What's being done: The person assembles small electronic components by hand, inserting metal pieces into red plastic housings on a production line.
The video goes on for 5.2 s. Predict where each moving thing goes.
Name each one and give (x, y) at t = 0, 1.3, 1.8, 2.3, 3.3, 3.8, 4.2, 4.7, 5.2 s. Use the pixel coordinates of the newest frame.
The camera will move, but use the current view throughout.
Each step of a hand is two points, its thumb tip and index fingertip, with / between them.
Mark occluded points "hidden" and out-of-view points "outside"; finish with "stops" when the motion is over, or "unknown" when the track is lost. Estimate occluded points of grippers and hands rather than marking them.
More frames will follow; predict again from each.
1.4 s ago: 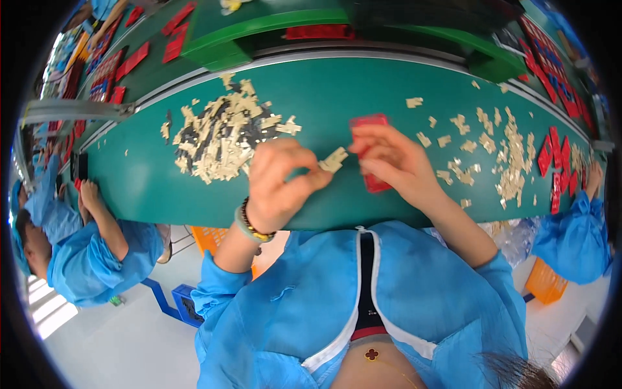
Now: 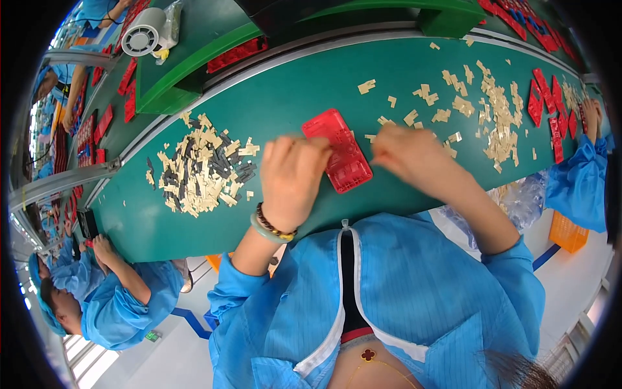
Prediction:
red plastic housing: (337, 151) (344, 153) (345, 148) (117, 112) hidden hidden hidden hidden hidden
small black adhesive piece: hidden hidden hidden hidden hidden (232, 149) (243, 132) (311, 154) (326, 161)
left hand: (322, 153)/(320, 144) (343, 161)/(334, 138) (346, 136)/(334, 110) (121, 131)/(112, 122) (255, 157)/(249, 151) (236, 152)/(235, 151) (240, 142)/(242, 140) (308, 164)/(314, 154) (323, 178)/(320, 171)
right hand: (378, 164)/(384, 153) (335, 121)/(338, 116) (362, 187)/(356, 171) (341, 54)/(338, 40) (350, 201)/(323, 186) (247, 109)/(232, 91) (245, 107)/(243, 101) (312, 165)/(299, 142) (329, 154)/(316, 160)

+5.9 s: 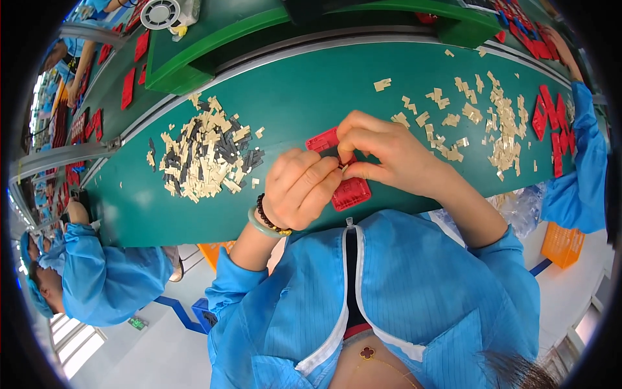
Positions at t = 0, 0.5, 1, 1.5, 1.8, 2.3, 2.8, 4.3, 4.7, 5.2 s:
red plastic housing: hidden hidden hidden hidden hidden hidden hidden (126, 114) (331, 176) (326, 173)
small black adhesive piece: (343, 166) (318, 138) (328, 137) (329, 138) (330, 137) (327, 142) hidden hidden hidden hidden
left hand: (332, 183)/(335, 167) (304, 141)/(301, 120) (346, 183)/(334, 157) (344, 182)/(334, 157) (345, 182)/(335, 157) (342, 181)/(332, 156) (344, 160)/(332, 129) (156, 133)/(148, 126) (253, 159)/(246, 154) (251, 163)/(243, 161)
right hand: (347, 175)/(355, 161) (329, 146)/(331, 139) (332, 131)/(336, 134) (335, 132)/(339, 134) (337, 133)/(339, 134) (334, 138)/(337, 137) (357, 192)/(352, 173) (342, 160)/(328, 140) (360, 191)/(340, 169) (299, 165)/(289, 152)

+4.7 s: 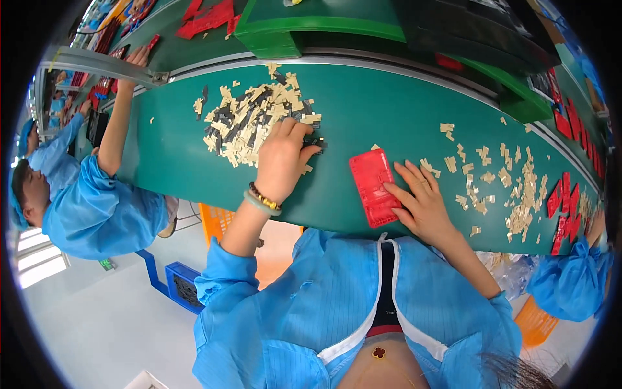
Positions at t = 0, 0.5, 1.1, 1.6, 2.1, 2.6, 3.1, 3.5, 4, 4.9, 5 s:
small black adhesive piece: (317, 143) (321, 139) (356, 147) (380, 160) (389, 185) (411, 185) (374, 143) (372, 151) (373, 153) hidden hidden
left hand: (312, 145)/(309, 137) (313, 147)/(310, 142) (352, 151)/(345, 145) (375, 172)/(377, 160) (376, 187)/(384, 181) (372, 159)/(376, 152) (363, 171)/(368, 153) (377, 195)/(377, 170) (376, 196)/(377, 171) (387, 181)/(386, 150) (386, 183)/(385, 151)
right hand: (395, 210)/(387, 184) (361, 167)/(355, 152) (368, 147)/(371, 144) (386, 161)/(385, 154) (395, 192)/(400, 181) (407, 191)/(414, 181) (382, 144)/(388, 145) (381, 148)/(384, 151) (380, 151)/(384, 154) (394, 229)/(391, 213) (394, 228)/(391, 213)

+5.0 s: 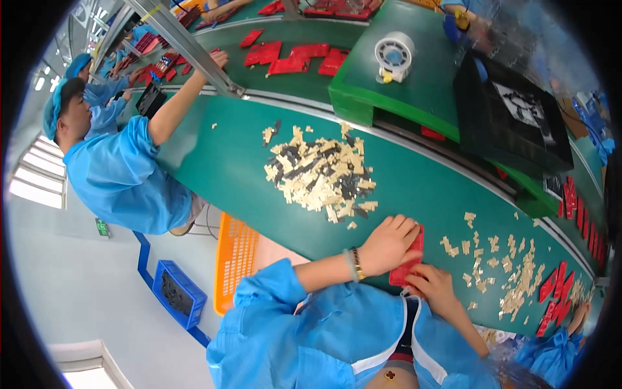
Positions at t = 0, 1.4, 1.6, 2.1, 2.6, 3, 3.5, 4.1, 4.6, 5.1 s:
red plastic housing: hidden (398, 226) (415, 263) (408, 257) stops
small black adhesive piece: hidden hidden hidden (362, 185) (406, 221) (417, 230) (417, 228) (424, 246) (423, 251) (420, 257)
left hand: (410, 252)/(416, 226) (385, 253)/(397, 247) (359, 203)/(364, 194) (357, 187)/(359, 181) (400, 212)/(402, 196) (418, 230)/(423, 230) (415, 229)/(416, 229) (417, 248)/(421, 246) (414, 251)/(423, 244) (412, 257)/(421, 248)
right hand: (406, 291)/(408, 278) (409, 260)/(414, 235) (409, 277)/(409, 256) (401, 263)/(407, 242) (412, 217)/(416, 213) (424, 236)/(428, 227) (425, 237)/(426, 228) (429, 249)/(428, 242) (431, 248)/(440, 241) (424, 259)/(434, 254)

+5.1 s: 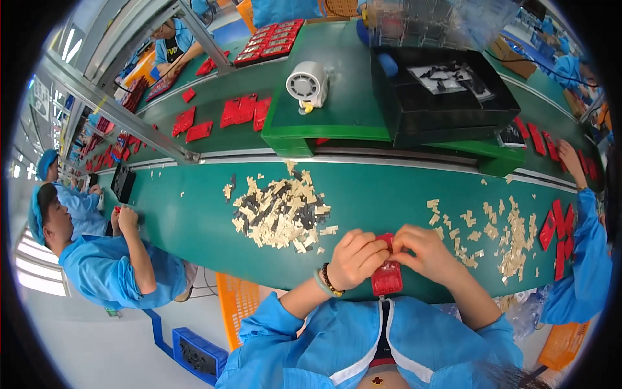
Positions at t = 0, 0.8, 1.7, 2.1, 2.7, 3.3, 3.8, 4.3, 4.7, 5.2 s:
red plastic housing: (386, 265) (384, 262) (385, 264) (387, 259) (351, 233) hidden hidden hidden hidden hidden
red plastic housing: hidden hidden hidden hidden hidden (238, 112) (225, 135) (367, 259) stops
red plastic housing: hidden hidden hidden hidden hidden (260, 108) (231, 128) (402, 254) stops
small black adhesive piece: (389, 257) (385, 234) (382, 238) hidden hidden hidden hidden hidden hidden hidden
left hand: (380, 260)/(385, 249) (383, 273)/(386, 249) (385, 273)/(384, 250) (385, 256)/(387, 229) (353, 284)/(356, 252) (256, 128)/(250, 112) (226, 147)/(221, 145) (337, 235)/(336, 227) (316, 205)/(314, 202) (319, 211)/(317, 206)
right hand: (394, 258)/(401, 249) (389, 228)/(390, 232) (389, 242)/(391, 236) (391, 279)/(390, 264) (365, 275)/(359, 270) (359, 249)/(349, 229) (384, 258)/(379, 237) (403, 279)/(395, 256) (405, 279)/(398, 255) (334, 208)/(330, 198)

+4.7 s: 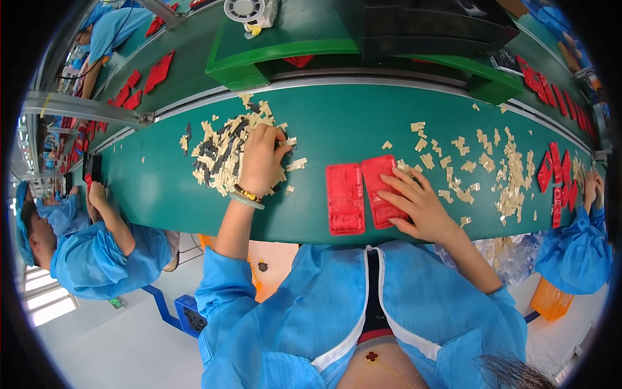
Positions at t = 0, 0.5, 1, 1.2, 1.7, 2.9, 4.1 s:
red plastic housing: (345, 198) (345, 198) (345, 198) (345, 198) (345, 198) (345, 198) (351, 183)
small black adhesive piece: (289, 142) (291, 142) (325, 142) (335, 152) hidden hidden (340, 151)
left hand: (282, 143)/(279, 140) (284, 149)/(280, 143) (321, 155)/(324, 153) (330, 158)/(334, 154) (358, 198)/(363, 184) (353, 211)/(359, 200) (347, 184)/(343, 164)
right hand: (392, 220)/(382, 193) (298, 144)/(293, 132) (332, 140)/(331, 132) (346, 154)/(342, 147) (423, 156)/(421, 151) (368, 208)/(379, 196) (346, 147)/(348, 146)

